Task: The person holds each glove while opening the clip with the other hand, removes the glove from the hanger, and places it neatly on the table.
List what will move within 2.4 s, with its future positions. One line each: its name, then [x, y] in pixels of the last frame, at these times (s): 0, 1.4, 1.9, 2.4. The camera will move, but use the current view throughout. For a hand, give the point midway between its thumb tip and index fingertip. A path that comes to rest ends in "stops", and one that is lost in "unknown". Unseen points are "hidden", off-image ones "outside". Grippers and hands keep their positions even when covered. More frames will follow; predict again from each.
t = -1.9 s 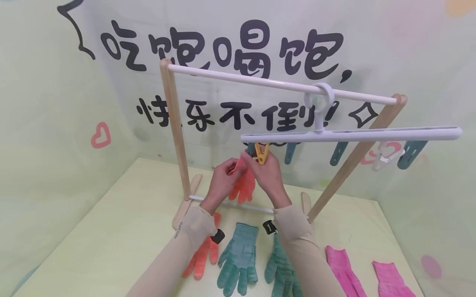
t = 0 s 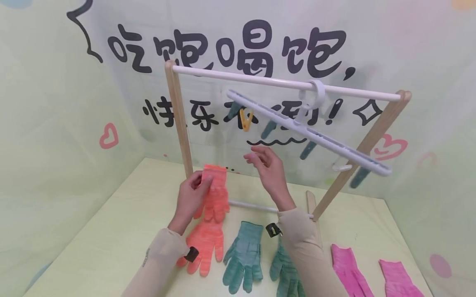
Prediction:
orange knit glove: [215, 194] [163, 221] [163, 226] [165, 225]
left hand: [206, 176] [158, 196] [156, 208] [167, 220]
right hand: [243, 152] [289, 193] [291, 201] [292, 208]

